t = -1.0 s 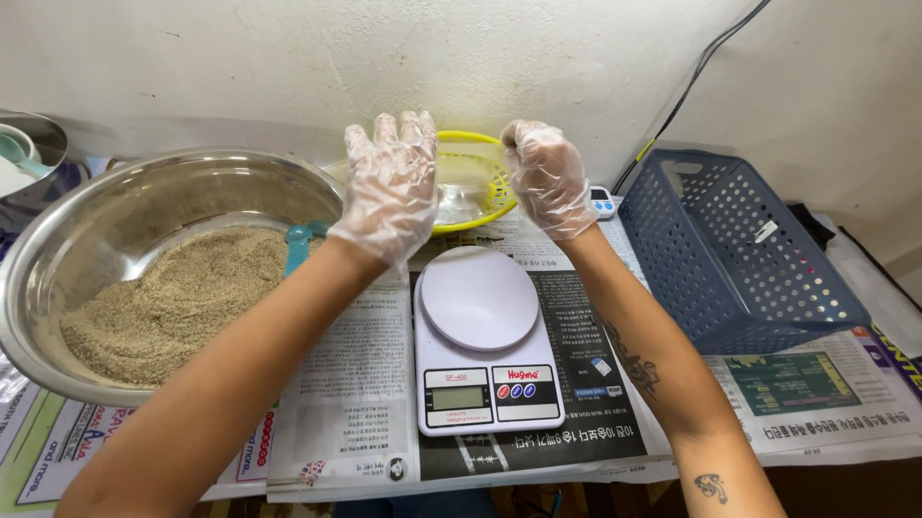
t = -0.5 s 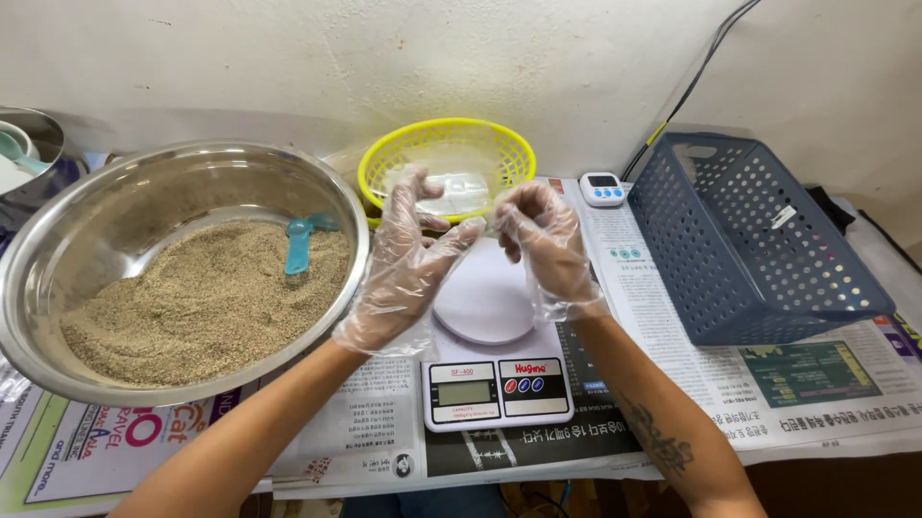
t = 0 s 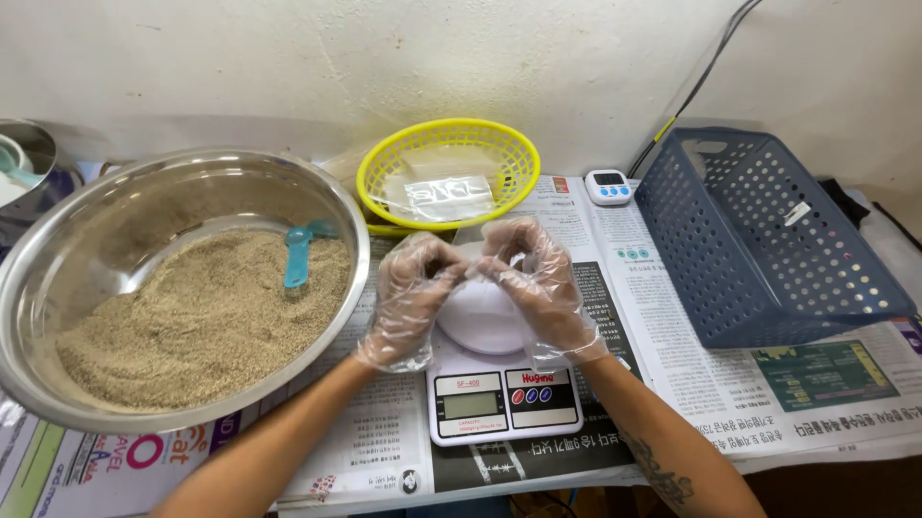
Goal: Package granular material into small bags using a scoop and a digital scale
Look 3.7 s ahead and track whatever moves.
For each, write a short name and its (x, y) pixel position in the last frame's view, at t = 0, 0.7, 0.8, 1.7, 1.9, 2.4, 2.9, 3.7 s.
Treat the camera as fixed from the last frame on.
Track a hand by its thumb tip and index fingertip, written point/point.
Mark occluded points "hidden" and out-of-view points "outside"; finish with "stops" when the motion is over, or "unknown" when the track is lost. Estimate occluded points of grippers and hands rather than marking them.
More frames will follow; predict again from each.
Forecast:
left hand: (480, 263)/(471, 267) (475, 275)/(456, 288) (473, 275)/(454, 287) (462, 279)/(460, 284) (459, 271)/(454, 285) (442, 257)/(439, 280) (443, 255)/(438, 277) (476, 268)/(462, 259)
right hand: (468, 259)/(482, 245) (482, 261)/(489, 245) (482, 266)/(486, 251) (481, 265)/(481, 276) (477, 262)/(487, 258) (468, 273)/(479, 253) (455, 289)/(463, 263) (461, 291)/(442, 278)

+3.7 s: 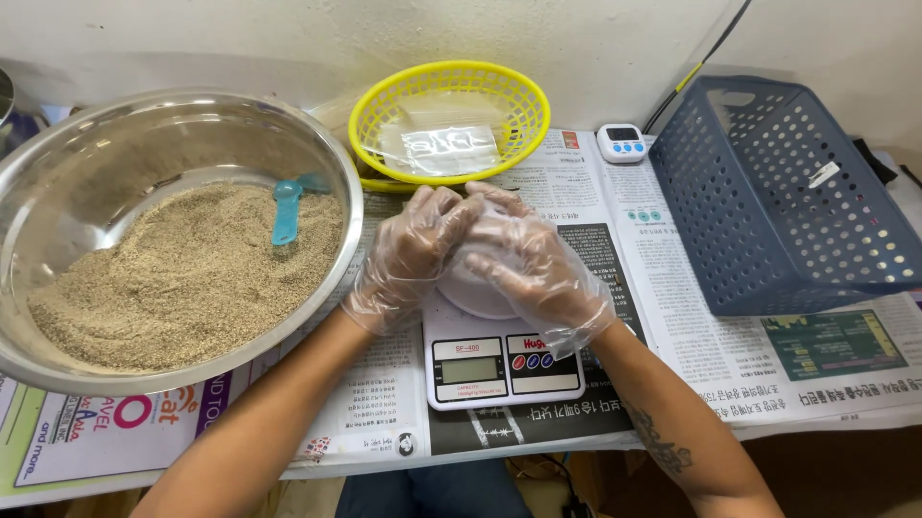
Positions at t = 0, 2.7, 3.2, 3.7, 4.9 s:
small clear plastic bag: (473, 223) (21, 120) (13, 123) (35, 131) (138, 151)
teal plastic measuring scoop: (285, 211) (285, 211) (103, 214) (172, 160) (237, 187)
left hand: (479, 225)/(464, 215) outside outside outside (124, 134)/outside
right hand: (462, 250)/(441, 235) (160, 160)/(136, 182) (151, 215)/(184, 221) (177, 134)/(202, 140) (252, 172)/(300, 187)

